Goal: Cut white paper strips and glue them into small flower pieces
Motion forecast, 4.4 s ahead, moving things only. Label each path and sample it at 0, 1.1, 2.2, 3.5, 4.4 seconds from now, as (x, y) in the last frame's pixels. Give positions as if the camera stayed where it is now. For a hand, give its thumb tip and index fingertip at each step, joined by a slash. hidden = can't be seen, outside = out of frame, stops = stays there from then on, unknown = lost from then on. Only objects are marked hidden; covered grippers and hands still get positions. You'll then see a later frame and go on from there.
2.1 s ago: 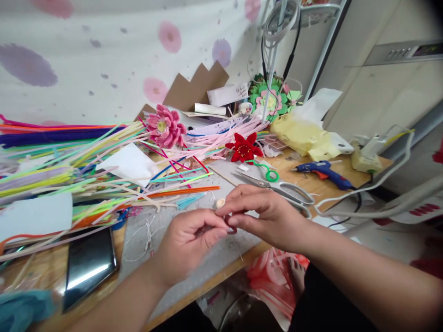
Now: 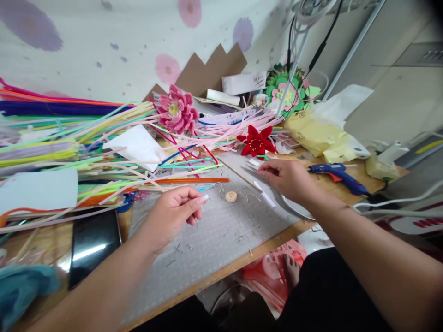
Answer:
blue hot glue gun: (339, 175) (339, 175) (327, 169) (281, 193) (272, 211)
short white paper strip: (205, 197) (214, 204) (211, 202) (206, 199) (207, 203)
left hand: (208, 199)/(202, 208) (216, 205)/(213, 213) (214, 203)/(211, 211) (205, 200)/(205, 208) (209, 203)/(208, 211)
right hand: (260, 173)/(259, 177) (274, 226)/(281, 219) (330, 162)/(324, 161) (269, 209)/(267, 203) (258, 220)/(266, 228)

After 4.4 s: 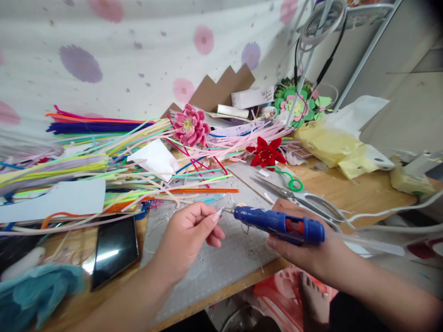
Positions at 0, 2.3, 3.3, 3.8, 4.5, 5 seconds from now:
blue hot glue gun: (284, 225) hidden (344, 187) stops
short white paper strip: (219, 213) (222, 207) (210, 199) (201, 190) (166, 180) (176, 180)
bunch of white flower stamens: hidden hidden (213, 212) (213, 212) (183, 223) (201, 225)
left hand: (221, 214)/(220, 222) (225, 208)/(216, 220) (213, 202)/(207, 212) (200, 193)/(199, 201) (167, 178)/(166, 183) (179, 183)/(179, 189)

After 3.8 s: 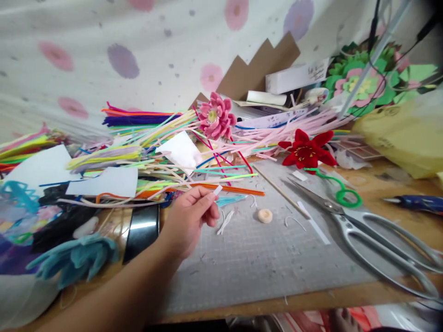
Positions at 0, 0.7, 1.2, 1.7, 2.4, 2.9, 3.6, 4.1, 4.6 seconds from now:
short white paper strip: (217, 191) (182, 175) (192, 177) (233, 208) (205, 205) (241, 223) (241, 226) stops
bunch of white flower stamens: (226, 221) (198, 220) (214, 230) (218, 227) (222, 225) hidden hidden hidden hidden
single white flower stamen: hidden hidden hidden (229, 247) (193, 226) hidden hidden hidden hidden
left hand: (217, 194)/(214, 202) (183, 174)/(182, 178) (195, 181)/(194, 187) (233, 210)/(230, 223) (201, 205)/(196, 213) (236, 226)/(234, 235) (236, 228)/(232, 238) (235, 227)/(234, 236) (235, 228)/(232, 240)

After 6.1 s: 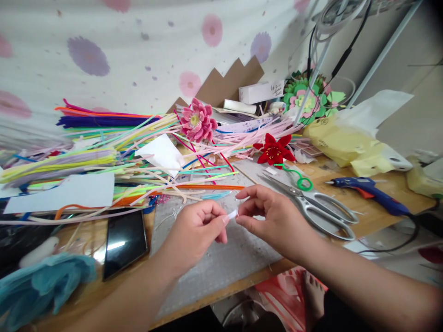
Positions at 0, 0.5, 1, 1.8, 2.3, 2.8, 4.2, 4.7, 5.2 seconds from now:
short white paper strip: (232, 215) (233, 218) (234, 219) (235, 223) (230, 219) stops
left hand: (228, 217)/(228, 226) (228, 220)/(228, 228) (230, 221)/(228, 229) (231, 224)/(229, 231) (226, 222)/(226, 230) (228, 221)/(228, 229) (229, 224)/(230, 235) (228, 219)/(228, 231) (227, 220)/(228, 230)
right hand: (237, 219)/(237, 201) (238, 221)/(236, 204) (239, 221)/(238, 204) (237, 221)/(235, 223) (233, 221)/(231, 220) (237, 223)/(237, 219) (233, 221)/(235, 221) (235, 219)/(231, 219) (235, 220)/(232, 224)

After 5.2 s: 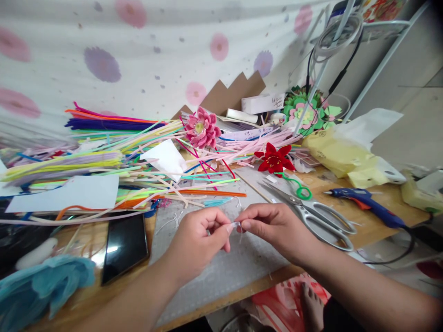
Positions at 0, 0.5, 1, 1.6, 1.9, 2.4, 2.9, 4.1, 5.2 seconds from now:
short white paper strip: (235, 225) (237, 227) (236, 224) (236, 224) (237, 224) (236, 226) (237, 228) (236, 226) (229, 215)
single white flower stamen: (240, 234) hidden hidden hidden hidden hidden hidden hidden (236, 218)
left hand: (230, 226)/(231, 236) (233, 230)/(234, 239) (233, 227)/(238, 229) (231, 229)/(239, 236) (233, 229)/(241, 235) (233, 228)/(237, 232) (233, 230)/(239, 237) (233, 228)/(234, 242) (226, 213)/(222, 233)
right hand: (238, 226)/(235, 230) (241, 224)/(240, 229) (241, 221)/(239, 229) (239, 224)/(235, 227) (240, 224)/(234, 227) (240, 223)/(239, 230) (239, 226)/(242, 232) (240, 222)/(242, 228) (377, 205)/(371, 199)

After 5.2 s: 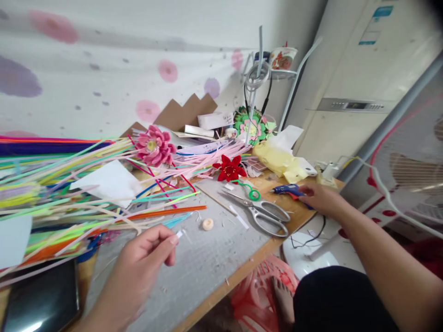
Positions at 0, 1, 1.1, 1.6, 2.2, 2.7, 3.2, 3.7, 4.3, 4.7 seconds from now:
blue hot glue gun: (293, 192) (241, 234) (236, 235) (219, 250) (224, 247) (224, 247) (224, 247) (242, 229) (299, 185) (286, 195)
short white paper strip: (179, 235) (167, 235) (167, 235) (170, 235) (174, 234) (174, 236) (175, 237) (177, 234) (172, 234) (179, 239)
single white flower stamen: (186, 236) (172, 239) (169, 239) hidden hidden hidden hidden hidden hidden (186, 245)
left hand: (175, 234)/(171, 257) (166, 236)/(167, 244) (164, 235)/(167, 244) (166, 237)/(173, 239) (169, 239)/(174, 241) (169, 240)/(175, 241) (170, 240)/(176, 242) (169, 236)/(171, 239) (170, 235)/(167, 236) (176, 239)/(177, 244)
right hand: (300, 197)/(298, 193) (232, 257)/(235, 253) (226, 258)/(227, 250) (215, 255)/(220, 262) (220, 251)/(225, 259) (221, 254)/(226, 261) (223, 251)/(227, 260) (236, 238)/(244, 237) (292, 186)/(303, 194) (230, 219)/(223, 220)

